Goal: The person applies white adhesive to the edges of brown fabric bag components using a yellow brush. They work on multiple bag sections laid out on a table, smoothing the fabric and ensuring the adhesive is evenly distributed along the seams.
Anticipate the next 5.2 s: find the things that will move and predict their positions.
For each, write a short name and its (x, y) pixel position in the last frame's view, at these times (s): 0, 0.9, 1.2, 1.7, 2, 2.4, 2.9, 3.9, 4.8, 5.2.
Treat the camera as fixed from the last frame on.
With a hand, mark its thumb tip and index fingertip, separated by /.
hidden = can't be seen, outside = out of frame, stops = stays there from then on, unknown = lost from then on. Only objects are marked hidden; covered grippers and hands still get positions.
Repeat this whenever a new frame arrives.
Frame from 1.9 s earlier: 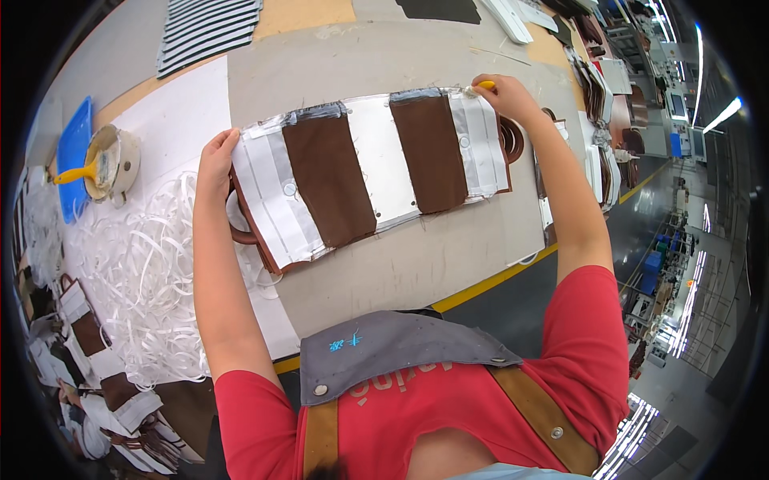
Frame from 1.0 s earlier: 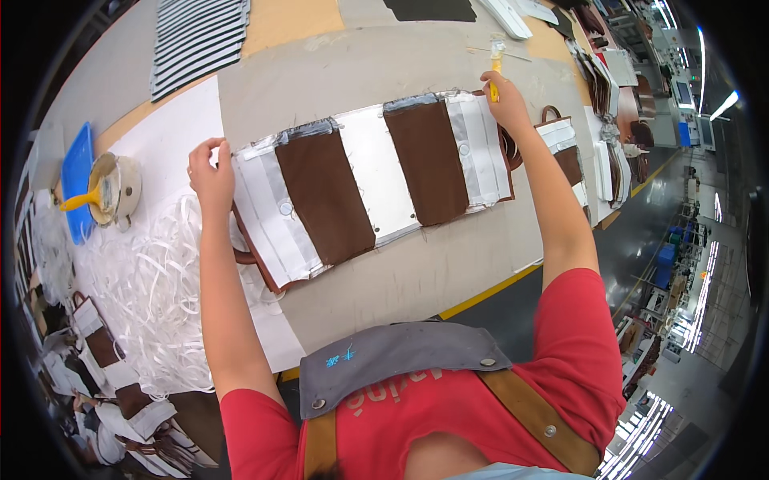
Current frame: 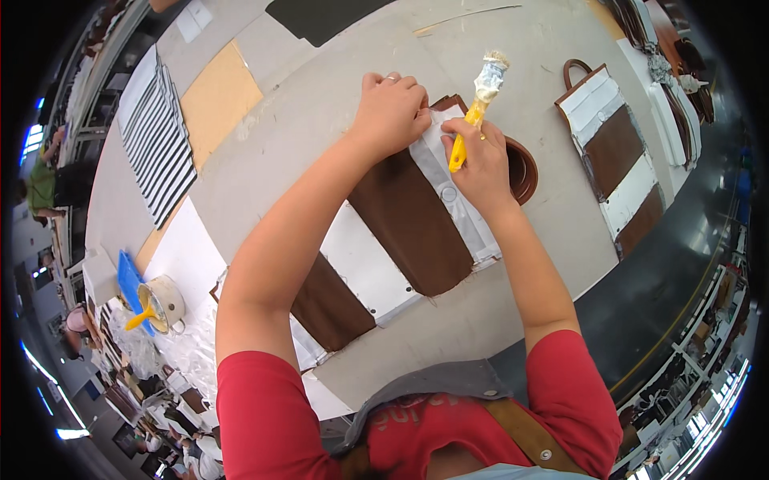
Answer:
yellow-handled glue brush: (477, 110) (476, 113) (476, 113) (477, 113) (480, 113) (494, 107) (451, 95) (366, 125) (335, 175) (352, 147)
left hand: (422, 112)/(417, 109) (428, 110)/(423, 107) (422, 111)/(420, 113) (426, 111)/(426, 106) (425, 106)/(420, 102) (366, 81)/(359, 75) (386, 304)/(387, 297) (393, 326)/(390, 308) stops
right hand: (446, 141)/(450, 126) (445, 143)/(448, 126) (446, 142)/(448, 126) (451, 147)/(447, 126) (449, 141)/(452, 126) (478, 139)/(467, 118) (443, 99)/(442, 88) (363, 132)/(370, 119) (332, 180)/(335, 171) (349, 147)/(353, 138)

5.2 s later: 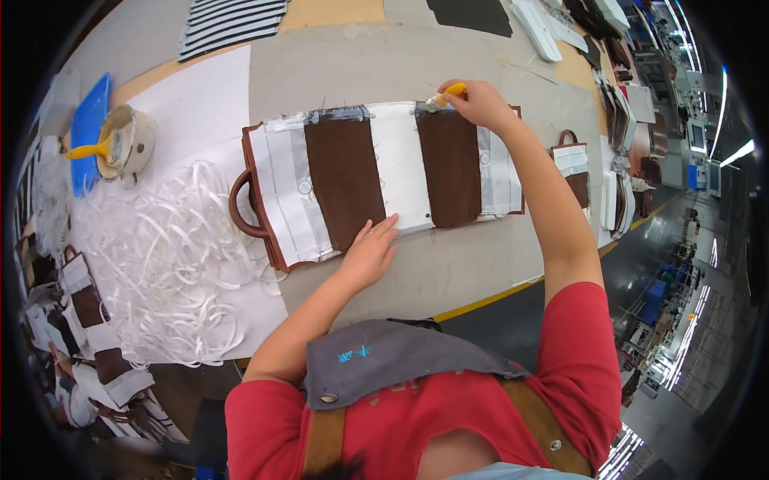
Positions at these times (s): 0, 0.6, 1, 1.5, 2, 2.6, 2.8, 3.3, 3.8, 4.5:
yellow-handled glue brush: (447, 95) (451, 84) (431, 87) (354, 105) (340, 128) (323, 127) (330, 108) (294, 132) (374, 105) (383, 217)
left hand: (391, 248)/(396, 233) (378, 237)/(379, 219) (365, 232)/(364, 215) (347, 224)/(344, 206) unknown
right hand: (449, 93)/(448, 91) (447, 87)/(445, 82) (419, 88)/(420, 85) (352, 115)/(348, 106) (345, 131)/(343, 125) (329, 134)/(321, 123) (330, 119)/(323, 109) (298, 144)/(291, 133) (374, 111)/(368, 100) (378, 242)/(366, 226)

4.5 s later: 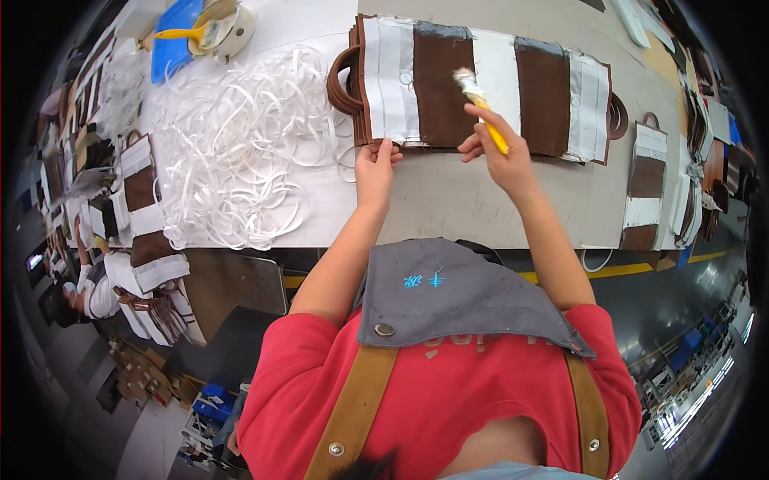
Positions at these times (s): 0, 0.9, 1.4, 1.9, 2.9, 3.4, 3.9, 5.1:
yellow-handled glue brush: (483, 110) (422, 109) (426, 115) (424, 107) (472, 117) (437, 119) (425, 114) (425, 135)
left hand: (384, 139)/(390, 145) (391, 124)/(383, 130) (388, 124)/(385, 125) (391, 123)/(389, 123) (340, 88)/(337, 111) (394, 131)/(396, 139) (389, 135)/(393, 139) (396, 132)/(400, 137)
right hand: (473, 133)/(465, 115) (400, 144)/(397, 127) (402, 148)/(401, 132) (407, 144)/(401, 128) (438, 141)/(446, 131) (409, 150)/(412, 138) (402, 152)/(403, 136) (399, 168)/(403, 158)

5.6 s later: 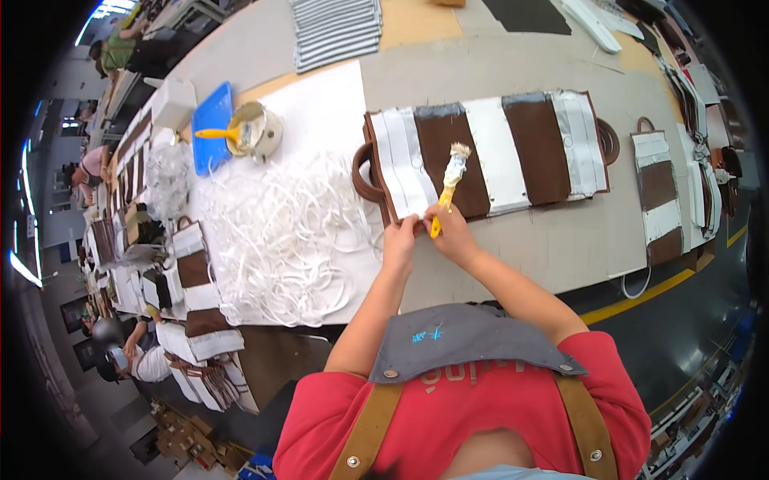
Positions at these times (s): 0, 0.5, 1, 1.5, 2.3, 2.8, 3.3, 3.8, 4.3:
yellow-handled glue brush: (447, 192) (443, 192) (448, 187) (440, 219) (475, 203) (467, 206) (465, 202) (439, 211) (464, 203)
left hand: (414, 215)/(420, 216) (412, 212)/(418, 215) (416, 210)/(423, 212) (416, 212)/(422, 215) (411, 219)/(411, 219) (407, 222)/(409, 218) (406, 221)/(410, 217) (403, 220)/(408, 214) (401, 219)/(403, 211)
right hand: (429, 223)/(431, 215) (426, 225)/(426, 216) (432, 226)/(429, 213) (434, 252)/(429, 243) (472, 215)/(467, 199) (469, 210)/(465, 200) (463, 209)/(460, 202) (440, 217)/(438, 210) (465, 204)/(462, 200)

